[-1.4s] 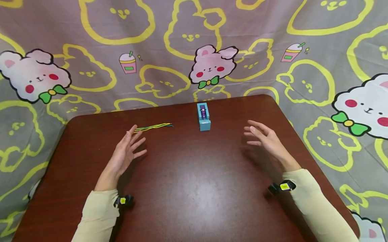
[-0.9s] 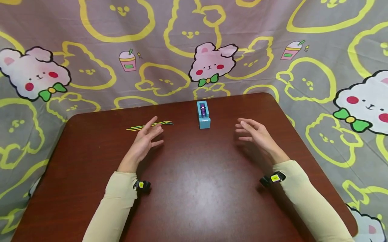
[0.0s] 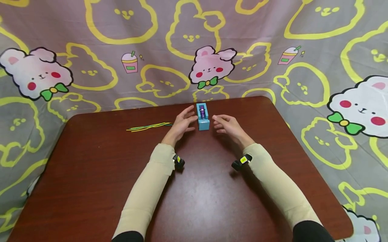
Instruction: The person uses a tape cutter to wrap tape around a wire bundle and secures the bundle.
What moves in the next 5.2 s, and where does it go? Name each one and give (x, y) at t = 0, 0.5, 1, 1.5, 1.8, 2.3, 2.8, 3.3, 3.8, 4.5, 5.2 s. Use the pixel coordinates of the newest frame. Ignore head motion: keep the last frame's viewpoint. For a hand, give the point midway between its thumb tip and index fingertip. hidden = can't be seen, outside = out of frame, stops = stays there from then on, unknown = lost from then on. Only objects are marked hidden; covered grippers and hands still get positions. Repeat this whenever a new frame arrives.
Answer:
right hand: (213, 117) (206, 119) (203, 119) (203, 118) (203, 117) (203, 115) (203, 116) (203, 118) (204, 119) (205, 121) (205, 124)

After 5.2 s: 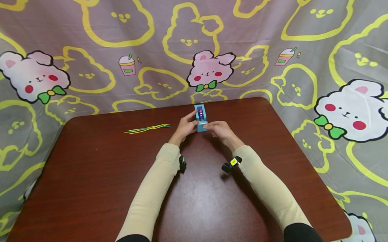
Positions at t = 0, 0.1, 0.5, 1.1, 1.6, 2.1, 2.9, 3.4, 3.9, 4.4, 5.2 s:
strip of clear tape: (202, 124) (202, 124) (203, 126) (204, 127) (204, 129) (205, 130) (205, 132) (206, 133) (207, 134) (207, 135) (206, 138)
right hand: (203, 127) (203, 128) (204, 130) (204, 133) (205, 135) (207, 137) (209, 142) (209, 144) (210, 147) (211, 150) (210, 155)

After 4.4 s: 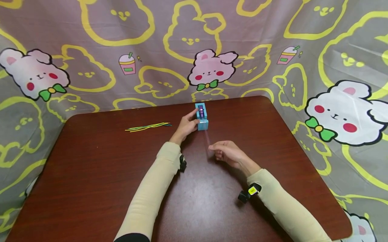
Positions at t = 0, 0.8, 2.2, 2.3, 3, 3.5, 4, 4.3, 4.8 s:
left hand: (199, 113) (199, 113) (175, 116) (165, 117) (140, 126) (142, 129) stops
right hand: (211, 150) (209, 155) (209, 160) (208, 160) (208, 161) (208, 161) stops

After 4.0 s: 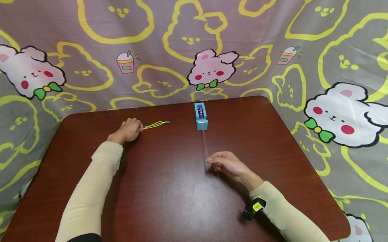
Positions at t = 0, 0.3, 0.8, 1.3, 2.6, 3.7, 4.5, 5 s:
yellow and green wire bundle: (147, 126) (147, 126) (148, 127) (149, 127) (171, 136) (210, 152) (213, 158) (213, 158)
left hand: (141, 129) (141, 130) (143, 129) (141, 128) (165, 136) (202, 151) (205, 158) (205, 157)

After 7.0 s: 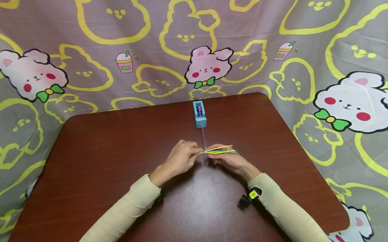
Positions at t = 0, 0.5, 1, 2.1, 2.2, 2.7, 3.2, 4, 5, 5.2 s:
right hand: (207, 153) (213, 149) (214, 155) (216, 153) (216, 153) (216, 150) (217, 148) (215, 146) (217, 151) (217, 148)

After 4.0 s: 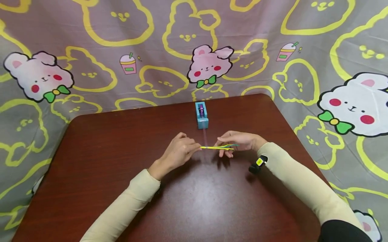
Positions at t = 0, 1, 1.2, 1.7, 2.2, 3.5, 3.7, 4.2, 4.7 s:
yellow and green wire bundle: (208, 148) (207, 146) (208, 144) (210, 145) (209, 145) (205, 146) (205, 145) (206, 140) (207, 143)
left hand: (200, 150) (201, 149) (202, 148) (201, 146) (200, 149) (198, 148) (198, 147) (196, 140) (199, 145)
right hand: (216, 147) (218, 152) (219, 148) (223, 144) (221, 143) (216, 150) (217, 149) (216, 143) (221, 141)

